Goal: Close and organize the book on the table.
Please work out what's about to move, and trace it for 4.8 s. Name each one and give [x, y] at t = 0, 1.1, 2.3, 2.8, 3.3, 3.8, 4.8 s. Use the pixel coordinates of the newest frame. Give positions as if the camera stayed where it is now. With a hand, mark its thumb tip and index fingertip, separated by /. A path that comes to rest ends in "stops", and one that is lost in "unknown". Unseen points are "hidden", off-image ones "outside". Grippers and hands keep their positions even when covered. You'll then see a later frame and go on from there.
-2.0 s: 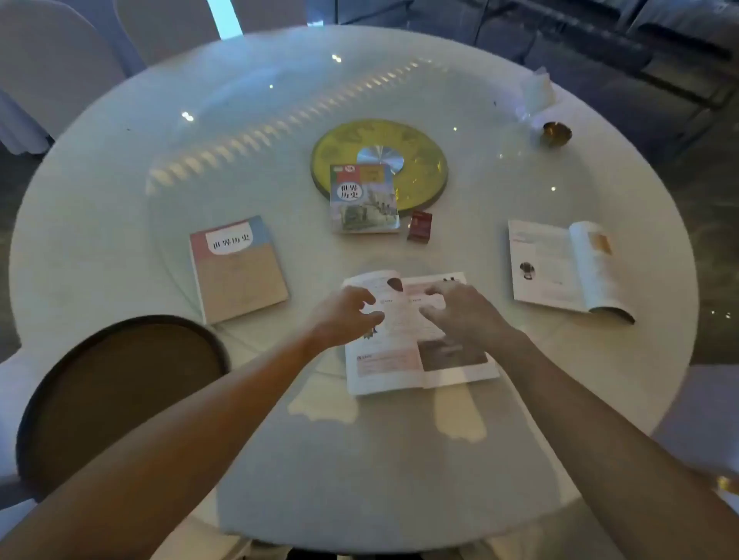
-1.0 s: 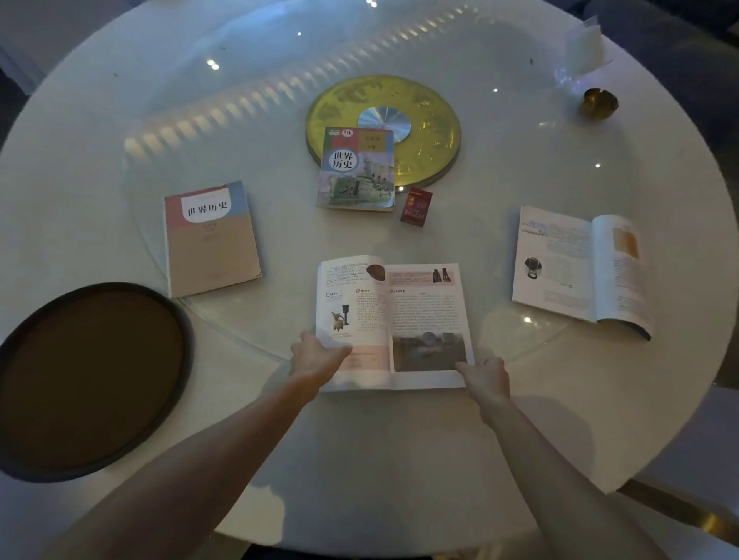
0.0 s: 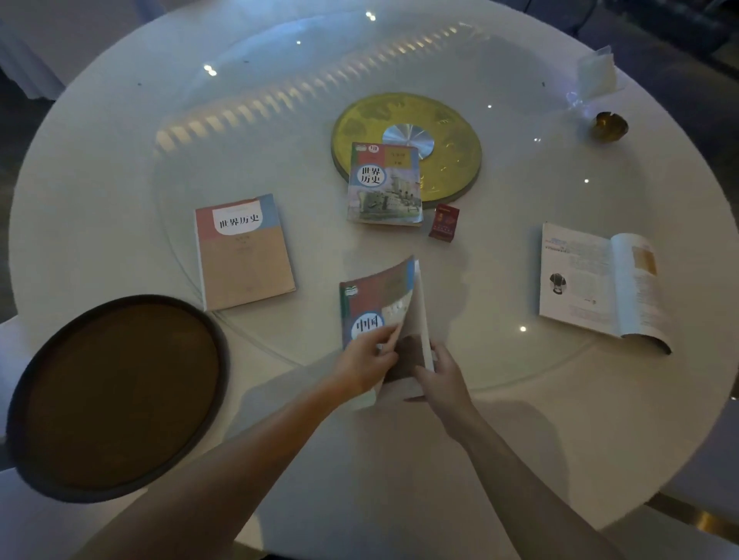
Chinese history textbook with horses on cover: [390, 327] [381, 342] [380, 328] stops
Chinese history textbook with golden relief cover: [608, 285] [608, 285] [612, 282] [602, 283] [517, 325] [418, 325] [407, 331]
left hand: [394, 352]/[401, 328] [371, 408]/[374, 376] [565, 312]/[542, 305] [543, 305]/[528, 305] [471, 333]/[472, 334] [376, 334]/[385, 320] [376, 304]/[375, 293]
right hand: [414, 367]/[411, 345] [425, 392]/[425, 394] [613, 325]/[622, 325] [601, 324]/[597, 331] [489, 348]/[481, 341] [436, 344]/[448, 320] [435, 309]/[429, 312]

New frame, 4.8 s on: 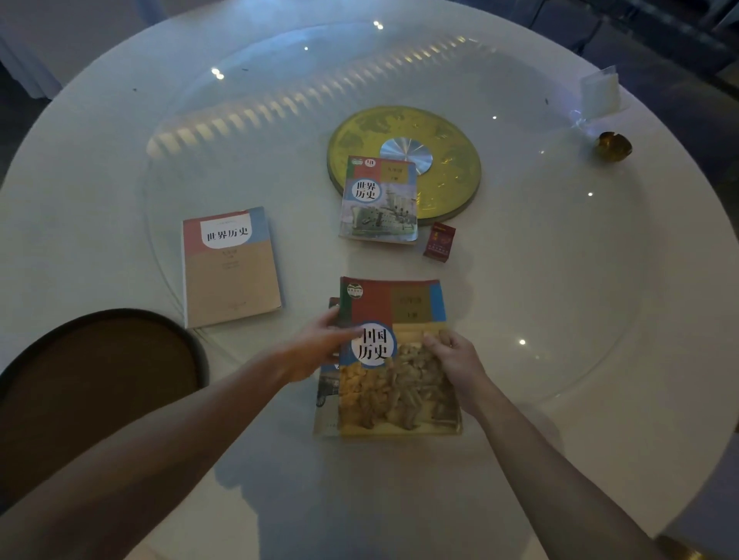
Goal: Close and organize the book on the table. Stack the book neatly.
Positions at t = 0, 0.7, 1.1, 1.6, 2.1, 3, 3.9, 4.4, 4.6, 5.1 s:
Chinese history textbook with golden relief cover: [396, 356] [372, 366] [370, 367] [371, 376] [371, 376] [371, 376] hidden hidden hidden hidden
world history textbook with ship on cover: [380, 200] [380, 200] [380, 200] [380, 200] [379, 198] [377, 222] [372, 363] [371, 368] stops
left hand: [362, 330]/[363, 318] [340, 357]/[338, 337] [334, 360]/[333, 343] [344, 242]/[337, 236] [355, 220]/[338, 214] [346, 239]/[353, 216] [333, 374]/[325, 371] [324, 378]/[324, 364] [322, 379]/[326, 362] [250, 304]/[242, 299]
right hand: [425, 336]/[420, 338] [412, 366]/[403, 371] [405, 369]/[401, 374] [407, 263]/[414, 255] [390, 228]/[407, 214] [406, 229]/[400, 240] [410, 367]/[407, 372] [412, 388]/[412, 385] [410, 388]/[412, 390] [325, 297]/[340, 287]

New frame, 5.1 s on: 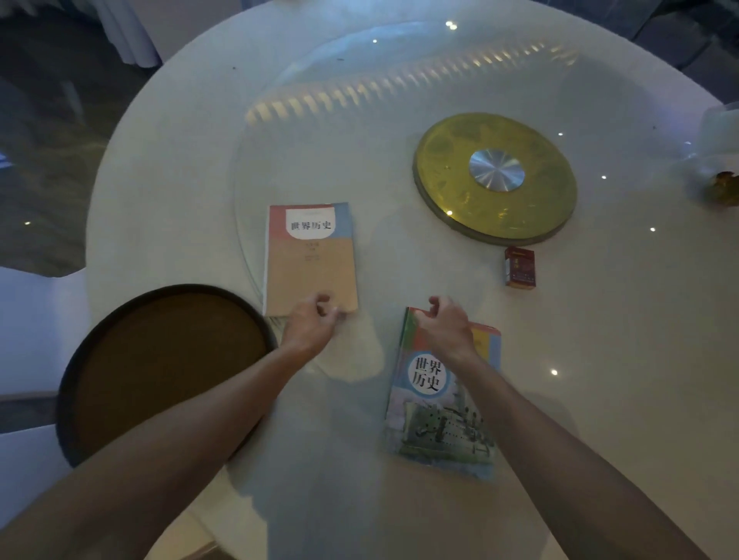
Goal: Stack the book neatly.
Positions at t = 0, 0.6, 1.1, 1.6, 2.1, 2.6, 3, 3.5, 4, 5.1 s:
plain tan world history book: [311, 260] [315, 261] [331, 286] [404, 302] [451, 376] [450, 391] [446, 390] [443, 389] [447, 388] [463, 373]
left hand: [335, 304]/[325, 297] [282, 279]/[267, 279] [297, 291]/[312, 281] [368, 311]/[383, 303] [417, 384]/[422, 383] [414, 396]/[399, 387] [407, 390]/[400, 403] [413, 376]/[404, 387] [420, 373]/[411, 384] [415, 364]/[424, 367]
right hand: [411, 309]/[424, 300] [341, 285]/[359, 282] [356, 299]/[367, 315] [444, 320]/[442, 321] [493, 395]/[494, 396] [490, 414]/[492, 426] [486, 411]/[494, 432] [485, 401]/[480, 417] [482, 403]/[477, 406] [509, 397]/[517, 412]

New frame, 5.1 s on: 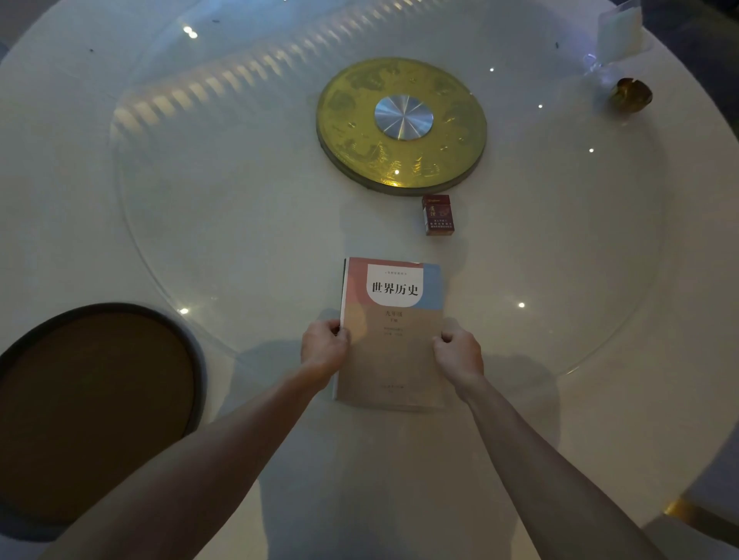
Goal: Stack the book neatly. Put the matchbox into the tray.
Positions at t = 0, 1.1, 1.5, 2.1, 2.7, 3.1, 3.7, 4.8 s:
small red matchbox: [438, 215] [438, 215] [438, 215] [434, 214] [330, 222] [138, 316] [95, 423] hidden
left hand: [341, 334]/[353, 335] [394, 241]/[384, 227] [425, 210]/[410, 196] [426, 203]/[422, 189] [304, 219]/[300, 206] [109, 325]/[96, 318] [79, 437]/[74, 431] [286, 294]/[270, 254]
right hand: [440, 343]/[446, 356] [447, 269]/[456, 267] [437, 235]/[462, 231] [423, 233]/[443, 230] [316, 255]/[334, 234] [134, 358]/[156, 322] [100, 454]/[117, 418] [342, 291]/[368, 264]

